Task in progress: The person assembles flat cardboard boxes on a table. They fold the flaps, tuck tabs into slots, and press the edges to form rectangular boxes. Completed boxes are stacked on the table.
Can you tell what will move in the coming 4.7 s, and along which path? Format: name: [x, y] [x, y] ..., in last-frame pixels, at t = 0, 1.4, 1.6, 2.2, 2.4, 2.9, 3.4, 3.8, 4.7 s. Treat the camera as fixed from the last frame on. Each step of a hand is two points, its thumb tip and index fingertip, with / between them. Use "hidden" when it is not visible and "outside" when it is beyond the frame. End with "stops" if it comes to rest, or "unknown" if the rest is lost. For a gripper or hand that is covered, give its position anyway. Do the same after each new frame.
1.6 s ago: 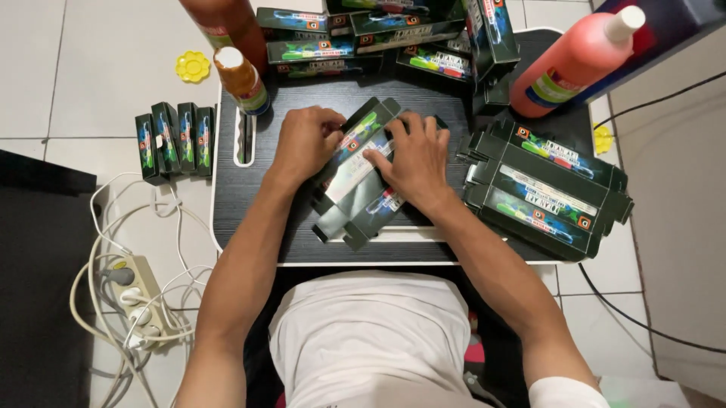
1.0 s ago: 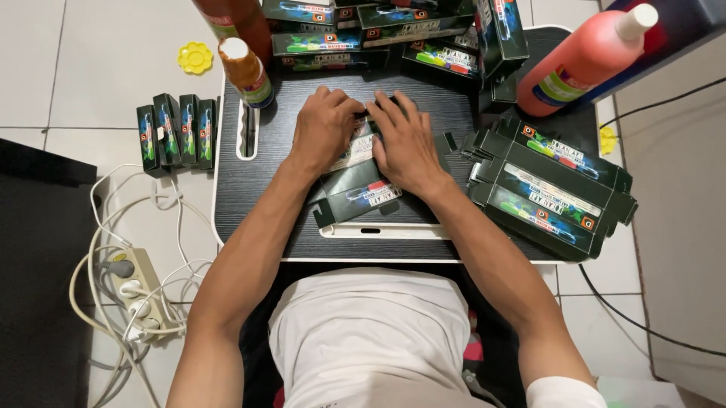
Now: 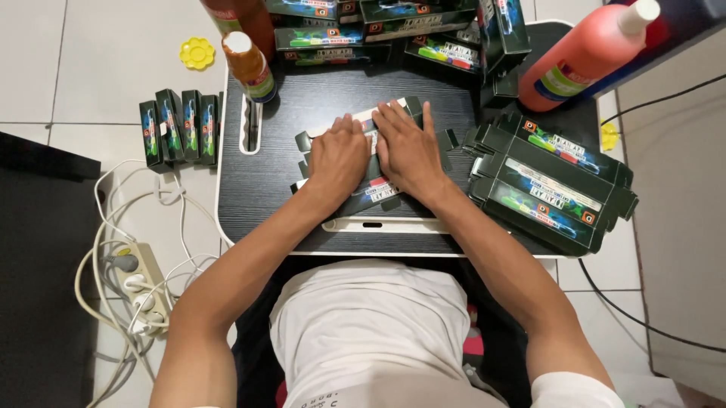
left hand: [368, 137]/[353, 123] [376, 142]/[367, 120] [368, 141]/[351, 125] [351, 144]/[350, 128] [342, 125]/[348, 122] [365, 152]/[353, 149] [366, 138]/[365, 136] [370, 151]/[357, 130] [357, 154]/[345, 117]
right hand: [381, 136]/[373, 115] [382, 135]/[374, 112] [381, 129]/[380, 110] [381, 134]/[379, 106] [391, 118]/[385, 122] [377, 148]/[389, 147] [372, 139]/[369, 133] [375, 147]/[374, 133] [383, 156]/[385, 114]

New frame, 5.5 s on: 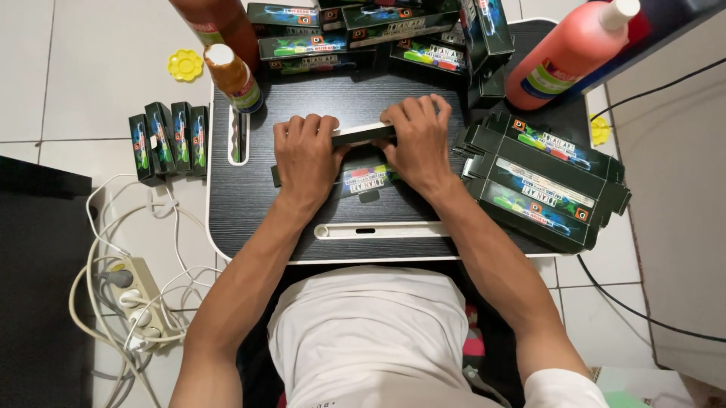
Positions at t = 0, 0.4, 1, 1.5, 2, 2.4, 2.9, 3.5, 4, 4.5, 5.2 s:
flat dark green printed cardboard box blank: [363, 160] [365, 166] [367, 168] [362, 156] [359, 159] [362, 158] [363, 154] [356, 135] [358, 126] [371, 156] [368, 155]
left hand: [347, 145]/[335, 127] [347, 156]/[336, 153] [362, 175]/[346, 159] [360, 149]/[343, 130] [363, 166]/[363, 149] [354, 168]/[344, 145] [352, 168]/[322, 148] [343, 142]/[315, 127] [340, 155]/[282, 117] [347, 134]/[346, 115] [343, 139]/[346, 139]
right hand: [375, 139]/[385, 122] [389, 156]/[389, 143] [389, 161]/[389, 140] [375, 152]/[390, 132] [371, 171]/[363, 149] [390, 158]/[383, 141] [398, 146]/[399, 132] [402, 131]/[424, 98] [387, 135]/[404, 86] [386, 130]/[383, 121] [391, 143]/[392, 150]

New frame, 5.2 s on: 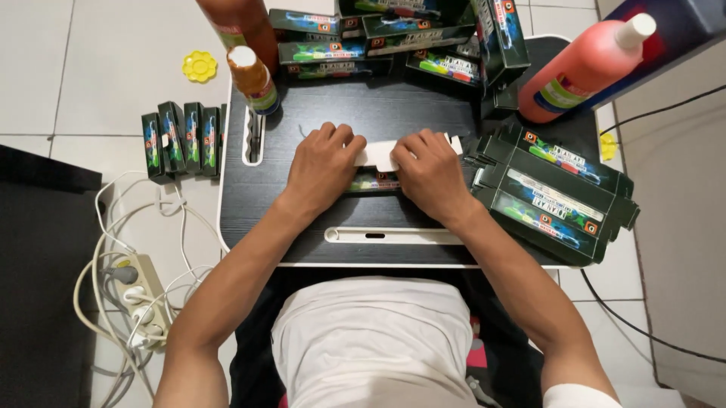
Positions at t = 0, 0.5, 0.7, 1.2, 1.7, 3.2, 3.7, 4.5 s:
left hand: [351, 147]/[355, 148] [354, 147]/[351, 144] [355, 150]/[349, 149] [368, 162]/[365, 148] [366, 161]/[332, 131] [365, 156]/[355, 130] [361, 162]/[352, 154] [329, 169]/[307, 146]
right hand: [398, 153]/[400, 160] [393, 152]/[392, 146] [393, 156]/[394, 150] [381, 163]/[387, 147] [392, 158]/[402, 139] [384, 149]/[398, 135] [383, 158]/[405, 141] [411, 166]/[423, 140]

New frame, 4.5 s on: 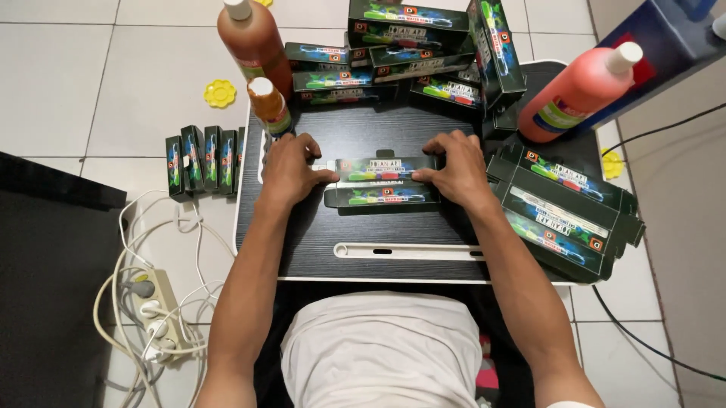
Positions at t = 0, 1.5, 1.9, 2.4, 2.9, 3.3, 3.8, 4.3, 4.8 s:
flat dark green printed cardboard box blank: [381, 181] [406, 184] [406, 187] [404, 190] [403, 189] [400, 191] [398, 194] [401, 198] [392, 191]
left hand: [337, 182]/[316, 160] [362, 141]/[364, 139] [364, 149]/[361, 142] [373, 164]/[361, 161] [370, 164]/[357, 161] [362, 145]/[355, 150] [362, 158]/[351, 143] [364, 160]/[359, 162] [352, 150]/[344, 142]
right hand: [416, 179]/[427, 154] [416, 172]/[433, 136] [379, 180]/[385, 152] [374, 187]/[381, 161] [380, 178]/[382, 160] [375, 185]/[383, 160] [370, 189]/[376, 160] [369, 186]/[377, 155] [377, 184]/[387, 155]

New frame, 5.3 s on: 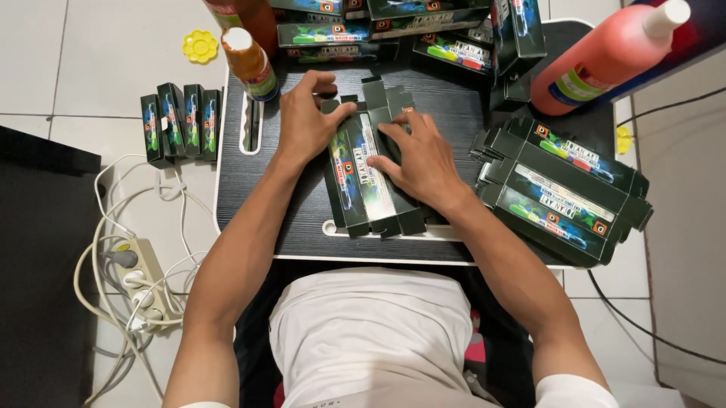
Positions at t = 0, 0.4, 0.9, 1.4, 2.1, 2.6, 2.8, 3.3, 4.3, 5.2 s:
left hand: [352, 111]/[334, 80] [348, 114]/[350, 95] [366, 128]/[356, 127] [360, 133]/[352, 129] [344, 92]/[345, 79] [365, 109]/[349, 95] [367, 110]/[356, 90] [367, 107]/[352, 64] [352, 107]/[361, 96] [389, 132]/[369, 128]
right hand: [372, 161]/[383, 127] [374, 157]/[385, 121] [372, 146]/[378, 121] [373, 138]/[378, 107] [399, 116]/[425, 79] [398, 114]/[418, 81] [396, 117]/[415, 88] [398, 124]/[414, 94] [402, 124]/[381, 125] [408, 126]/[392, 105]

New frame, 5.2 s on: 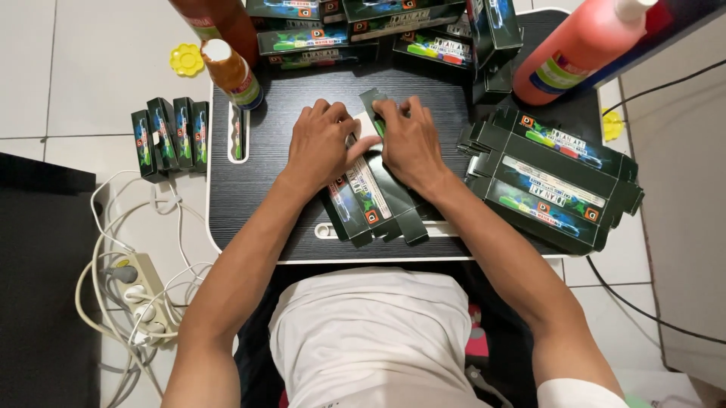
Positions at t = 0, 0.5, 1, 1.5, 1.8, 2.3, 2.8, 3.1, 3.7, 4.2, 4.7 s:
flat dark green printed cardboard box blank: [372, 173] [369, 171] [369, 173] [367, 169] [368, 166] [370, 171] [368, 174] [370, 175] [364, 176] [376, 171] [413, 83]
left hand: [374, 135]/[354, 132] [343, 101]/[344, 80] [354, 102]/[351, 94] [345, 91]/[349, 87] [334, 88]/[333, 60] [348, 104]/[355, 92] [374, 118]/[365, 121] [372, 124]/[367, 126] [368, 125]/[359, 109] [352, 101]/[344, 87] [341, 87]/[331, 67]
right hand: [394, 127]/[376, 108] [372, 138]/[368, 113] [367, 137]/[367, 122] [371, 135]/[380, 100] [381, 132]/[383, 97] [381, 130]/[384, 99] [379, 133]/[380, 108] [374, 135]/[363, 103] [378, 128]/[384, 95] [381, 136]/[393, 114] [462, 97]/[473, 78]

